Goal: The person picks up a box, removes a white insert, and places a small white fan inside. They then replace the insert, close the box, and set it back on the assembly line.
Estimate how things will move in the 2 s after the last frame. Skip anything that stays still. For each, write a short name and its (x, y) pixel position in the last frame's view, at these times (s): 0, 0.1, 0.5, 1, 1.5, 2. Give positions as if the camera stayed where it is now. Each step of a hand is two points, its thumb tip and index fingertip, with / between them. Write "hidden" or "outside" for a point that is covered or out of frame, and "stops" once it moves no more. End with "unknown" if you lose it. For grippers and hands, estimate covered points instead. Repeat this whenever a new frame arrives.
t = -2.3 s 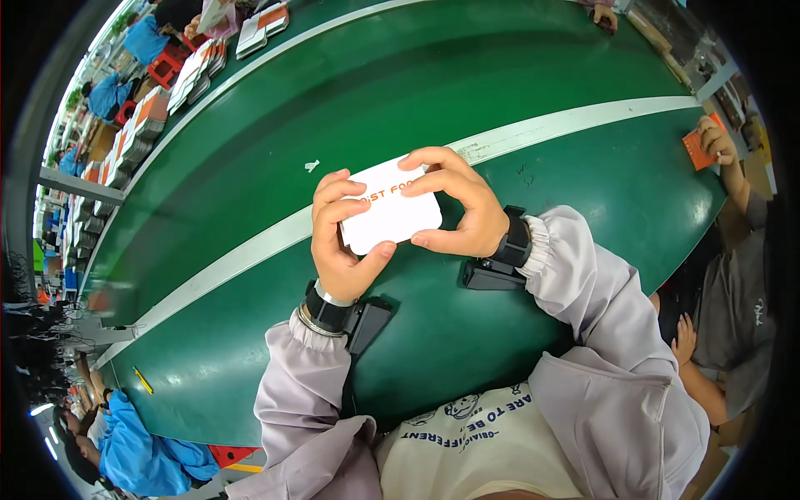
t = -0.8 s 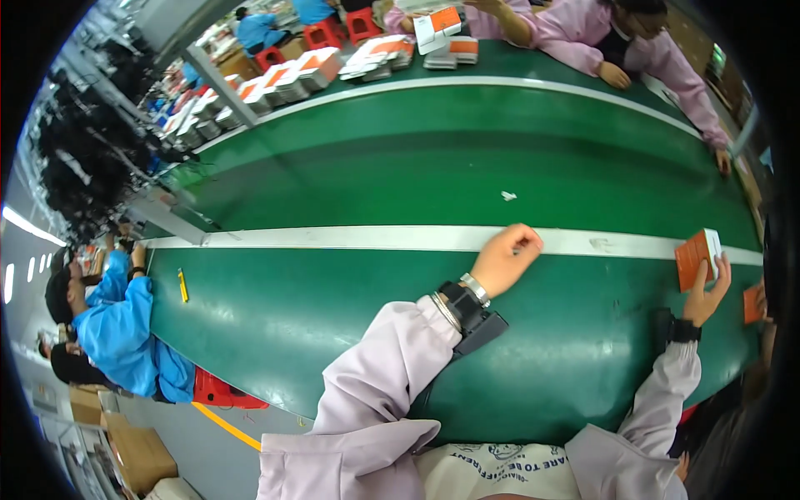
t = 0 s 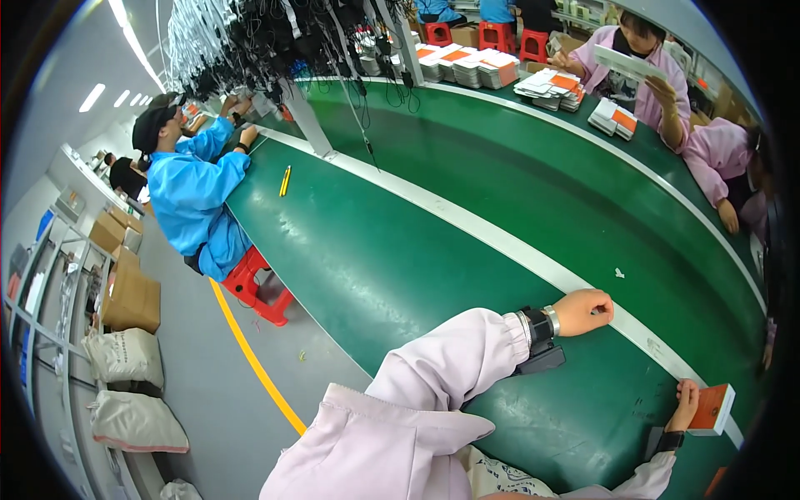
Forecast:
left hand: (608, 321)/(606, 318) (606, 314)/(604, 313) (600, 295)/(591, 304) (586, 288)/(564, 305) (561, 271)/(547, 296) (562, 264)/(579, 275)
right hand: (687, 383)/(683, 385) (687, 381)/(682, 383) (682, 368)/(678, 371) (675, 369)/(678, 385) (666, 377)/(673, 393) (684, 373)/(677, 385)

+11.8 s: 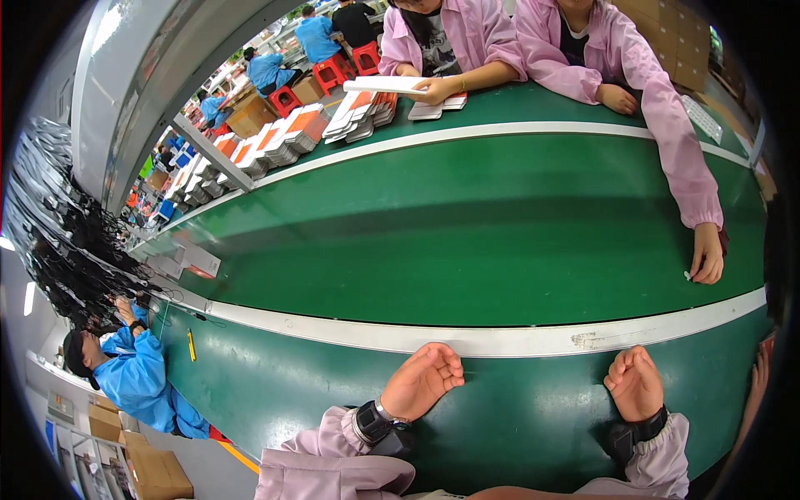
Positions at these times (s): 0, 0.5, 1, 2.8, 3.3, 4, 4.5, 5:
right hand: (640, 352)/(632, 361) (640, 352)/(632, 361) (641, 351)/(633, 361) (644, 309)/(641, 336) (644, 315)/(638, 337) (652, 320)/(643, 339) stops

